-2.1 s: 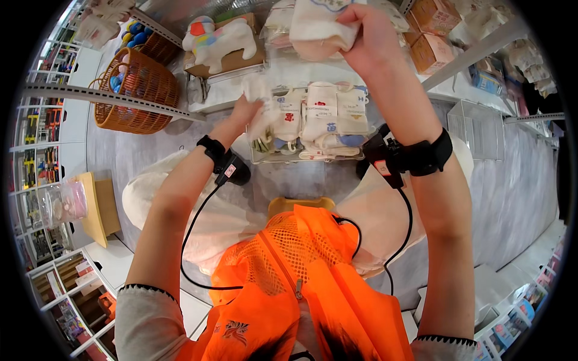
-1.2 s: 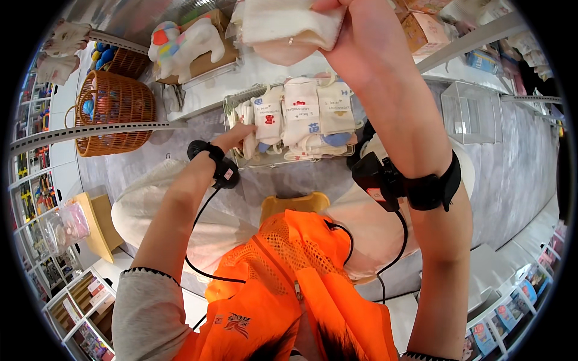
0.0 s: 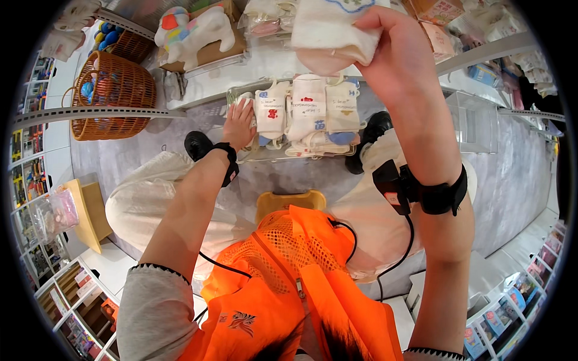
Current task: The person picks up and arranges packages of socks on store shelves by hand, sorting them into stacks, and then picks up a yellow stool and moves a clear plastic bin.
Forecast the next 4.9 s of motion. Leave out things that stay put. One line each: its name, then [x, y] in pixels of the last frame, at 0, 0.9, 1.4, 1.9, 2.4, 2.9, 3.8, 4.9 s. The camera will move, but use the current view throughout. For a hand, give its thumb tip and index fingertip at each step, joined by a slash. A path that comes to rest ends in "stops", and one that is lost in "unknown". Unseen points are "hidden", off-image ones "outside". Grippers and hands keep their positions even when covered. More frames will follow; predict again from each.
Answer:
small white sock pack: [245, 110] [244, 135] [244, 135] [244, 135] [244, 135] hidden hidden hidden
white sock pack with blue cloud logo: [334, 32] [253, 103] [268, 104] [268, 113] [229, 96] [240, 116] stops
left hand: [255, 127]/[251, 109] [252, 93]/[252, 89] [262, 98]/[267, 96] [259, 104]/[258, 91] [226, 101]/[233, 108] [246, 115]/[238, 94] [260, 118]/[251, 96] [287, 135]/[287, 98]
right hand: [364, 22]/[352, 11] [289, 80]/[305, 62] [289, 71]/[300, 57] [290, 74]/[297, 62] [291, 62]/[294, 47] [297, 72]/[299, 57] [311, 78]/[309, 62] [311, 103]/[311, 87]

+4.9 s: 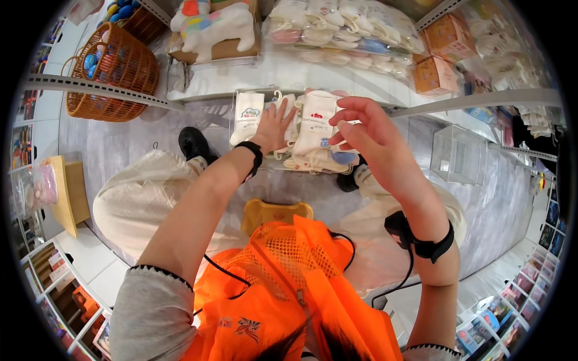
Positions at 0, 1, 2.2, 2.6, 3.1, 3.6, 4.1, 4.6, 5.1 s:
white and pink sock bundle with hanger: hidden hidden hidden outside outside [321, 12] [368, 10] [381, 19] [430, 62]
white and pink sock pack: hidden hidden hidden hidden hidden hidden hidden [209, 89] [273, 105]
left hand: [288, 145]/[293, 108] [253, 22]/outside unknown
right hand: [343, 126]/[340, 109] [385, 14]/[375, 15] outside outside [310, 12]/outside [341, 12]/[328, 1] [377, 17]/[379, 3] [386, 21]/[386, 7] [453, 58]/[447, 36]

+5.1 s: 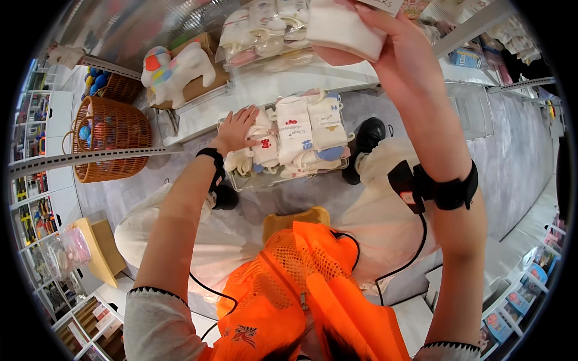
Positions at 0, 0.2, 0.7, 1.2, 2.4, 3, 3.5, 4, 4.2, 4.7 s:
white and pink sock bundle with hanger: [348, 27] [350, 23] [301, 53] [248, 148] [250, 156] stops
left hand: [256, 139]/[258, 109] [267, 144]/[269, 121] [263, 123]/[265, 108] [241, 146]/[242, 138] [259, 161]/[273, 140] [275, 169]/[277, 141] [248, 132]/[239, 101] [166, 99]/[162, 69] [155, 94]/[152, 71] [144, 108]/[143, 90]
right hand: [369, 10]/outside [372, 5]/outside [322, 46]/[316, 31] [254, 120]/[244, 106] [240, 112]/[233, 95] [282, 104]/[273, 84] outside unknown

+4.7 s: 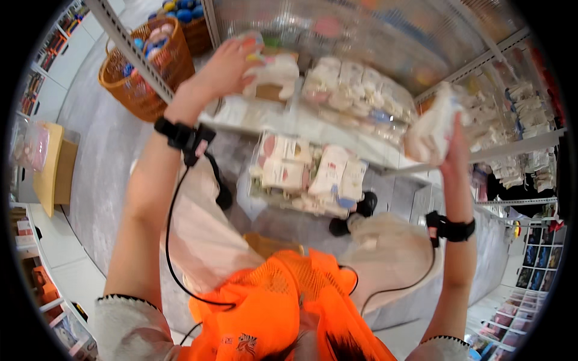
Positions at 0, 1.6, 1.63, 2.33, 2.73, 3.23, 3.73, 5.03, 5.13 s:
white sock pack with blue emblem: [433, 126] [273, 194] [271, 194] [270, 192] [269, 188] [273, 192] [273, 194] hidden hidden
left hand: [255, 74]/[267, 61] [245, 88]/[251, 74] [244, 88]/[250, 74] [242, 90]/[248, 75] [241, 91]/[248, 78] [240, 91]/[246, 78] [240, 90]/[245, 77] [247, 72]/[249, 60] [242, 60]/[243, 52]
right hand: [457, 115]/[443, 108] [276, 198]/[276, 194] [274, 198]/[274, 194] [271, 196]/[267, 188] [267, 191]/[264, 185] [271, 194]/[271, 190] [276, 199]/[276, 192] [290, 196]/[292, 197] [290, 181]/[291, 182]

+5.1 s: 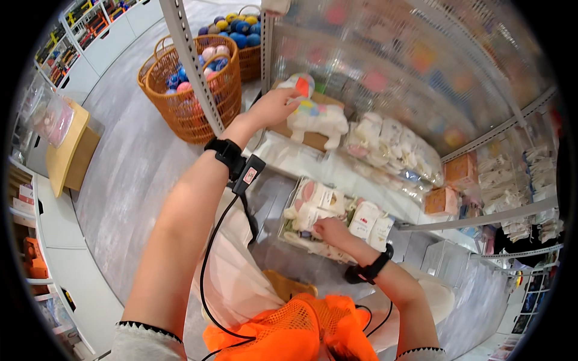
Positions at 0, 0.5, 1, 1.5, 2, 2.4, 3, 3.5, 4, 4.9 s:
white sock bundle with red fruit print: hidden hidden hidden hidden hidden hidden hidden hidden [539, 227] [420, 204]
left hand: [298, 106]/[299, 97] [289, 73]/[282, 69] [320, 99]/[319, 82] [317, 106]/[321, 91] [305, 108]/[309, 100] [303, 111]/[307, 103] [308, 114]/[312, 107] [317, 120]/[323, 113] [348, 175]/[356, 164] [301, 235]/[311, 225]
right hand: [319, 229]/[320, 230] [461, 178]/[459, 174] [558, 152]/[554, 143] unknown

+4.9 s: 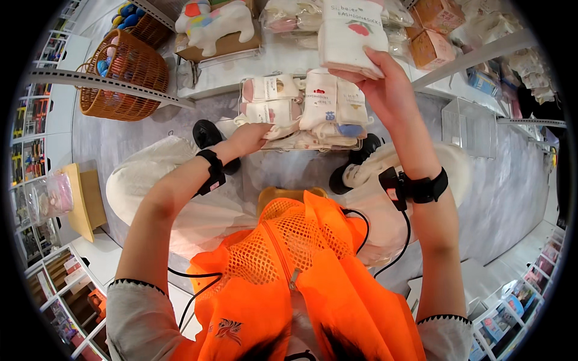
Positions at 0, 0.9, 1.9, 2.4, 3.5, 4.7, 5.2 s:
white sock pack with blue emblem: [278, 133] [283, 143] [279, 141] [282, 143] [288, 140] [292, 139] [284, 139]
white sock bundle with red fruit print: [354, 38] [357, 50] [354, 53] [347, 54] [342, 55] [339, 54] hidden
left hand: [265, 141]/[271, 125] [262, 146]/[280, 137] [262, 154]/[271, 134] [260, 146]/[274, 136] [276, 143]/[287, 136] [281, 143]/[292, 132] [265, 140]/[267, 136]
right hand: [371, 50]/[349, 40] [378, 49]/[357, 41] [377, 49]/[355, 41] [369, 49]/[348, 44] [363, 49]/[341, 38] [359, 51]/[338, 50] unknown

